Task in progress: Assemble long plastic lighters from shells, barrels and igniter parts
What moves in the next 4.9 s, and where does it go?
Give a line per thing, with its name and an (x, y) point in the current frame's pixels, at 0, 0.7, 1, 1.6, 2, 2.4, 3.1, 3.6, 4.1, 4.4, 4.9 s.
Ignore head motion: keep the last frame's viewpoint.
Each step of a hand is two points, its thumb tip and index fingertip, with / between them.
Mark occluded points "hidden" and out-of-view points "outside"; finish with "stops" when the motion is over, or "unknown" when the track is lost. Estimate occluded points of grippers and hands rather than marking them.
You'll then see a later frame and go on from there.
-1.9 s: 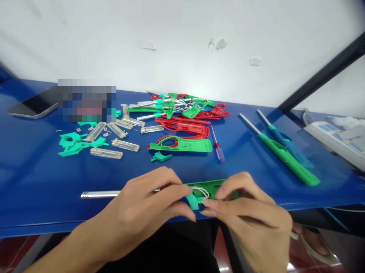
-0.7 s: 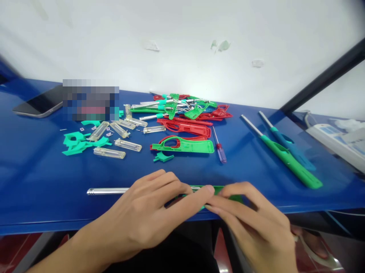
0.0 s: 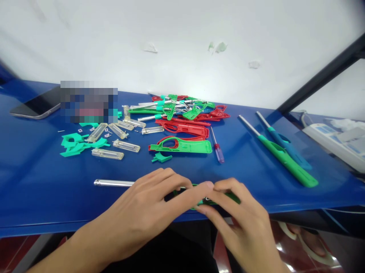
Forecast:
left hand: (181, 198)/(209, 185) (183, 190)/(197, 182) (185, 188)/(185, 191) (183, 184)/(187, 188) (180, 186)/(188, 189) (178, 184)/(188, 188) (173, 182)/(189, 184) (167, 183)/(187, 187) (167, 182)/(186, 187) (175, 182)/(189, 177) (163, 182)/(186, 182)
right hand: (202, 201)/(198, 193) (201, 199)/(198, 190) (199, 200)/(198, 193) (198, 198)/(199, 190) (199, 197)/(199, 189) stops

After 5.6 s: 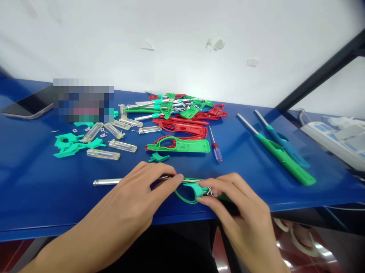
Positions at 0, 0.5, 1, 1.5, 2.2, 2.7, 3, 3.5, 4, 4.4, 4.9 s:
left hand: (144, 192)/(183, 181) (162, 185)/(183, 182) (168, 183)/(183, 182) (163, 183)/(182, 185) (174, 185)/(183, 189) (175, 186)/(183, 189) (174, 188)/(184, 186) (166, 189)/(189, 186) (167, 186)/(190, 186) (175, 199)/(190, 194) (182, 206)/(197, 190)
right hand: (203, 193)/(199, 186) (199, 193)/(196, 186) (200, 194)/(197, 187) (198, 196)/(195, 188) (197, 194)/(194, 185) (207, 198)/(207, 189) (215, 192)/(208, 189) (215, 192)/(209, 193) (216, 192)/(208, 195) stops

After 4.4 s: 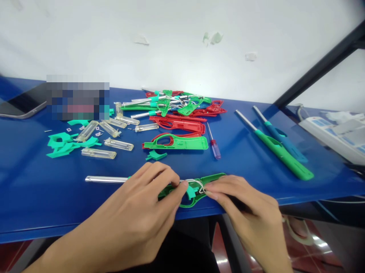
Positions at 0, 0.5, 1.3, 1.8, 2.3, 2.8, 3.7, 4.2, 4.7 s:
open green lighter shell with metal barrel and teal trigger: (187, 187) (184, 186) (184, 186) (184, 187) (184, 186) (183, 187) (186, 189) (178, 188) (178, 188)
left hand: (172, 197)/(188, 192) (180, 204)/(195, 188) (171, 199)/(193, 192) (172, 199)/(194, 192) (172, 198)/(194, 191) (178, 201)/(193, 190) (164, 202)/(195, 190) (154, 181)/(165, 177) (152, 189)/(162, 184)
right hand: (213, 190)/(206, 194) (212, 189)/(204, 193) (213, 191)/(204, 195) (210, 189)/(207, 196) (214, 190)/(209, 193) (220, 197)/(212, 196) (215, 201)/(204, 194) (197, 207)/(186, 194) (194, 205)/(186, 187)

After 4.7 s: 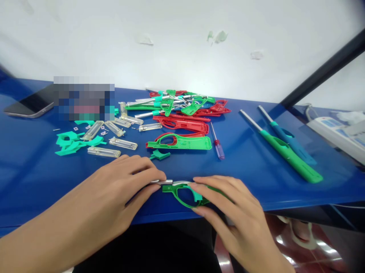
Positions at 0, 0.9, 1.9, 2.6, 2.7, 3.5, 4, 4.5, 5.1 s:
left hand: (155, 188)/(165, 183) (163, 186)/(166, 190) (139, 188)/(179, 195) (171, 187)/(185, 185) (169, 186)/(189, 182) (160, 186)/(186, 189) (159, 185)/(182, 189) (147, 159)/(158, 152) (119, 149)/(131, 145)
right hand: (197, 205)/(190, 187) (197, 204)/(189, 187) (198, 203)/(193, 182) (198, 203)/(197, 185) (197, 203)/(197, 185) (198, 204)/(197, 187) (198, 203)/(197, 185) (212, 184)/(206, 166) (195, 147)/(192, 134)

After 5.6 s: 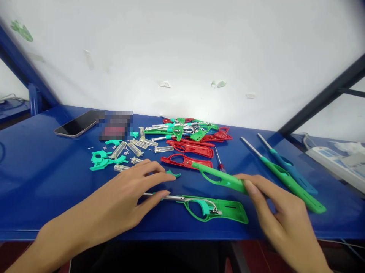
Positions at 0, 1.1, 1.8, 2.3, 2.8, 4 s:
green lighter cover shell: (221, 179) (212, 183) (208, 182) stops
left hand: (166, 192)/(176, 180) (118, 153)/(124, 151) (113, 151)/(118, 149) (122, 154)/(126, 151) (134, 160)/(140, 159) (118, 151)/(127, 154)
right hand: (246, 186)/(234, 181) (223, 181)/(215, 181) (222, 177)/(218, 176) (221, 185)/(216, 184) (217, 189)/(211, 187) (144, 166)/(147, 162)

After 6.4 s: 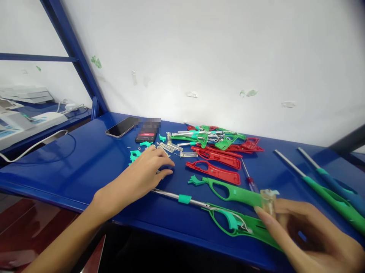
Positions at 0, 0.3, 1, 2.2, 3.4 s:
clear plastic fuel tank: (269, 205) (263, 201) (261, 202) (258, 203) (230, 224)
left hand: (171, 169)/(173, 170) (171, 169)/(171, 174) (167, 165)/(168, 166) (177, 168)/(176, 172) (210, 178)/(211, 182)
right hand: (261, 212)/(269, 212) (257, 208)/(264, 209) (256, 209)/(263, 212) (253, 209)/(261, 213) (230, 224)/(226, 214)

